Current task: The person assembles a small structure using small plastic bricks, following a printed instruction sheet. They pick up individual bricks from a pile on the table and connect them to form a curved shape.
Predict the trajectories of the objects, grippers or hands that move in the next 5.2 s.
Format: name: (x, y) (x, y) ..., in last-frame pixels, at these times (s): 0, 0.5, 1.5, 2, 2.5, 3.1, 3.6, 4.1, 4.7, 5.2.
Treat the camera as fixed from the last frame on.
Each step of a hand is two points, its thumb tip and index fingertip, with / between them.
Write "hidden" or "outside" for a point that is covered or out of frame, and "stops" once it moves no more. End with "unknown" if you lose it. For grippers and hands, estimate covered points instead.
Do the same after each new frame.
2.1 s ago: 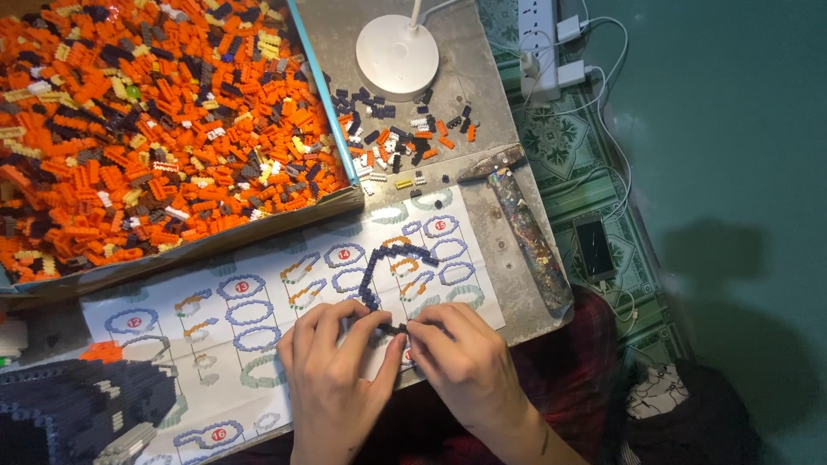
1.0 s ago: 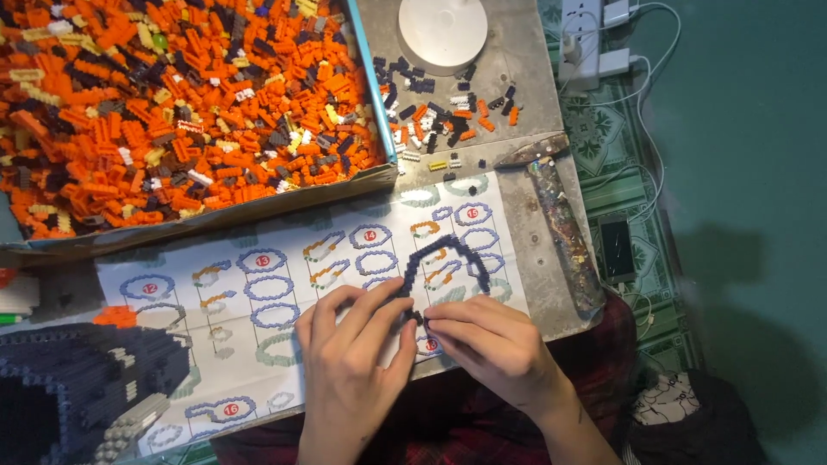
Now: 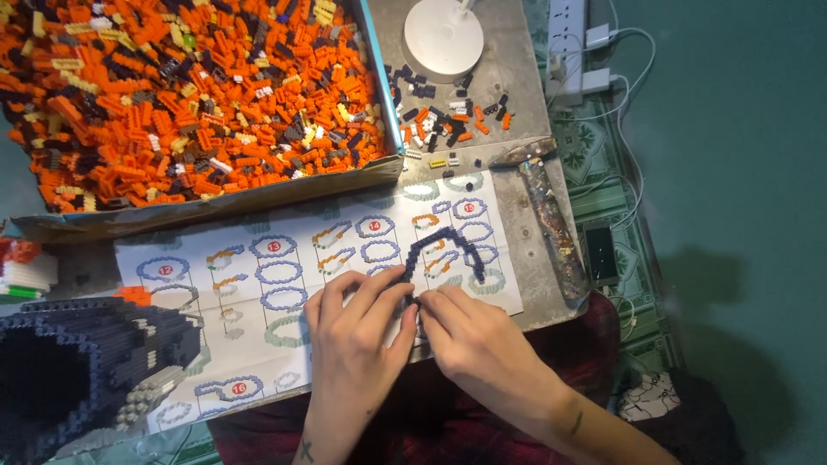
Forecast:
curved dark navy brick structure: (419, 245) (379, 232) (405, 236) (404, 236) (403, 238) (406, 236) (394, 231) (391, 235) stops
tiny dark brick: hidden (498, 167) (506, 313) (424, 294) (422, 295) hidden hidden hidden hidden hidden
small navy brick: hidden hidden hidden hidden hidden hidden (417, 86) (429, 109) hidden hidden
left hand: (408, 305)/(408, 287) (392, 304)/(386, 287) (405, 305)/(405, 291) (411, 301)/(406, 289) (411, 300)/(406, 290) (411, 307)/(406, 294) stops
right hand: (429, 308)/(429, 316) (516, 185)/(509, 166) (506, 330)/(510, 311) (434, 302)/(436, 296) (430, 303)/(433, 298) (436, 309)/(430, 303) (421, 97)/(423, 88) (429, 119)/(428, 108) (519, 305)/(514, 290) (494, 304)/(496, 281)

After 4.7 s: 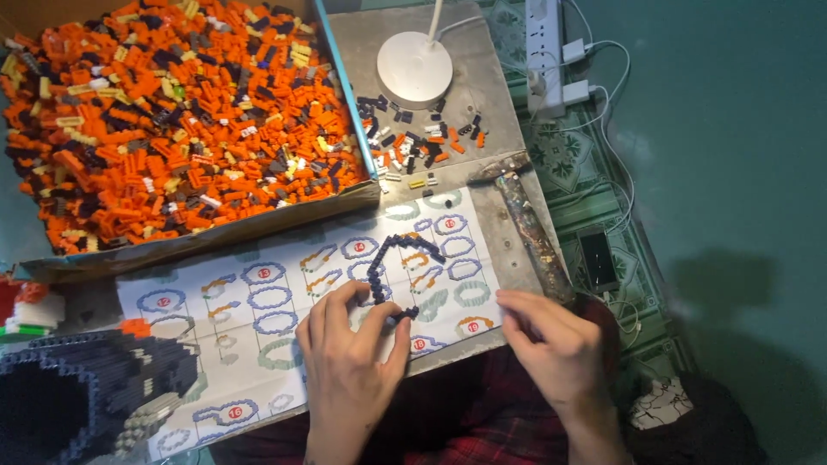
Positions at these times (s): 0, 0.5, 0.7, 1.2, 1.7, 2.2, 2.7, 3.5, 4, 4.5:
small navy brick: hidden hidden hidden (477, 318) (472, 312) (450, 314) (437, 313) (425, 312) stops
left hand: (404, 323)/(394, 315) (405, 326)/(394, 315) (405, 327)/(394, 316) (406, 328)/(394, 318) (403, 329)/(394, 318) (394, 338)/(395, 315) (408, 325)/(401, 317) stops
right hand: (506, 313)/(498, 298) (482, 314)/(481, 291) (486, 312)/(486, 297) (476, 324)/(478, 311) (472, 324)/(477, 312) (449, 321)/(453, 311) (439, 319)/(443, 317) (432, 315)/(433, 316) (428, 316)/(431, 310) (424, 322)/(426, 313)

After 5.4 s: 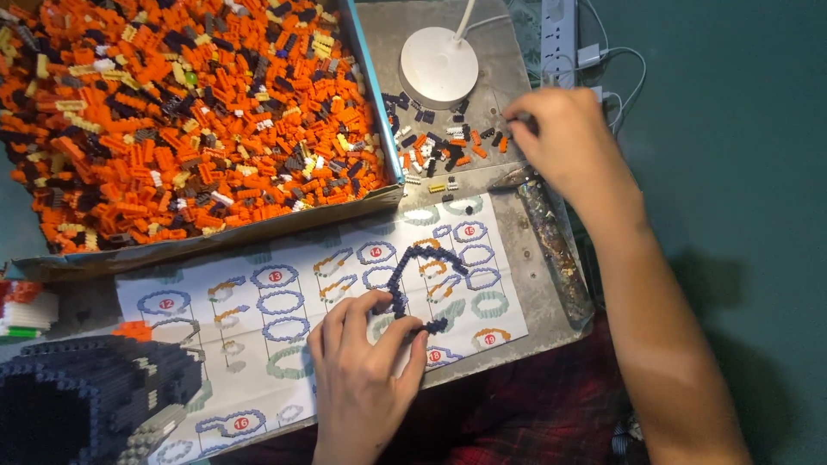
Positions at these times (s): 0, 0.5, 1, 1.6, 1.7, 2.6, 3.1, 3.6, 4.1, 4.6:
small navy brick: (509, 119) (491, 218) (470, 330) (471, 327) (474, 326) (448, 319) (449, 317) (447, 319) hidden hidden
right hand: (513, 127)/(502, 116) (491, 328)/(486, 308) (466, 335)/(474, 328) (473, 335)/(474, 335) (475, 333)/(476, 335) (450, 323)/(454, 324) (452, 323)/(456, 325) (448, 325)/(451, 322) (436, 357)/(435, 328) (443, 341)/(438, 315)

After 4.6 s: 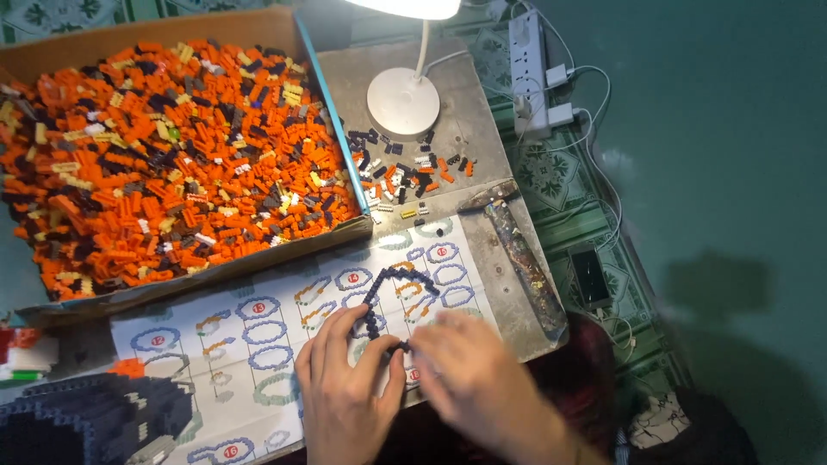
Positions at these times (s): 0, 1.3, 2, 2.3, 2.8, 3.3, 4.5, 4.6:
right hand: (418, 360)/(412, 335) (486, 354)/(485, 338) (431, 360)/(427, 348) (431, 362)/(428, 349) (425, 354)/(421, 346) (425, 353)/(420, 344) (426, 352)/(424, 350) (427, 355)/(426, 353)

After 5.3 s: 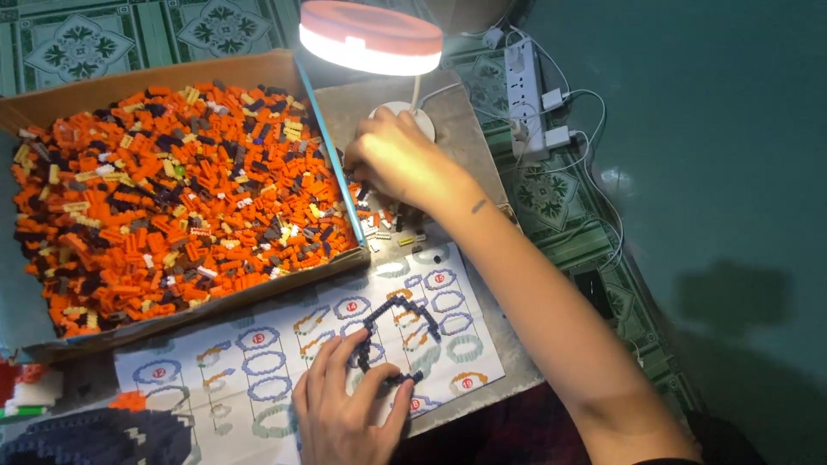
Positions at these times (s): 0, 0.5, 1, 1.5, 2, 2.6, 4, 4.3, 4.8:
small navy brick: hidden (359, 193) (387, 245) (420, 306) (460, 379) (414, 369) hidden hidden hidden
small navy brick: hidden hidden hidden hidden hidden hidden hidden (384, 174) (418, 206)
right hand: (357, 179)/(351, 170) (365, 204)/(362, 194) (483, 330)/(480, 315) (498, 396)/(492, 376) (462, 381)/(461, 372) (427, 375)/(422, 368) (416, 208)/(407, 200) (405, 191)/(404, 192) (424, 211)/(426, 213)

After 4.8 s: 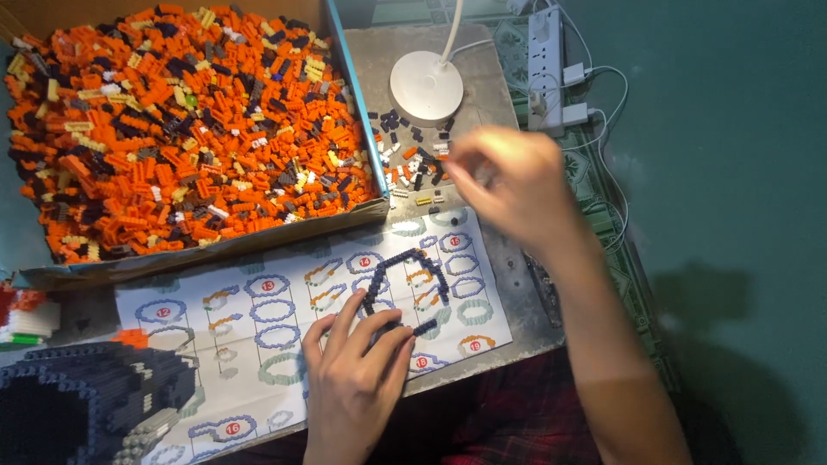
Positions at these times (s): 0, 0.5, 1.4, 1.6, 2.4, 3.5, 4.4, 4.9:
curved dark navy brick structure: (394, 261) (397, 257) (400, 257) (400, 258) (401, 259) (394, 260) (372, 271) (370, 277)
small navy brick: (443, 159) (475, 335) (434, 322) (434, 323) hidden hidden hidden hidden
right hand: (448, 165)/(451, 167) (483, 347)/(478, 330) (445, 332)/(444, 320) (443, 332)/(442, 320) (447, 339)/(445, 332) (431, 147)/(430, 150) (505, 337)/(503, 321) (501, 325)/(496, 316)

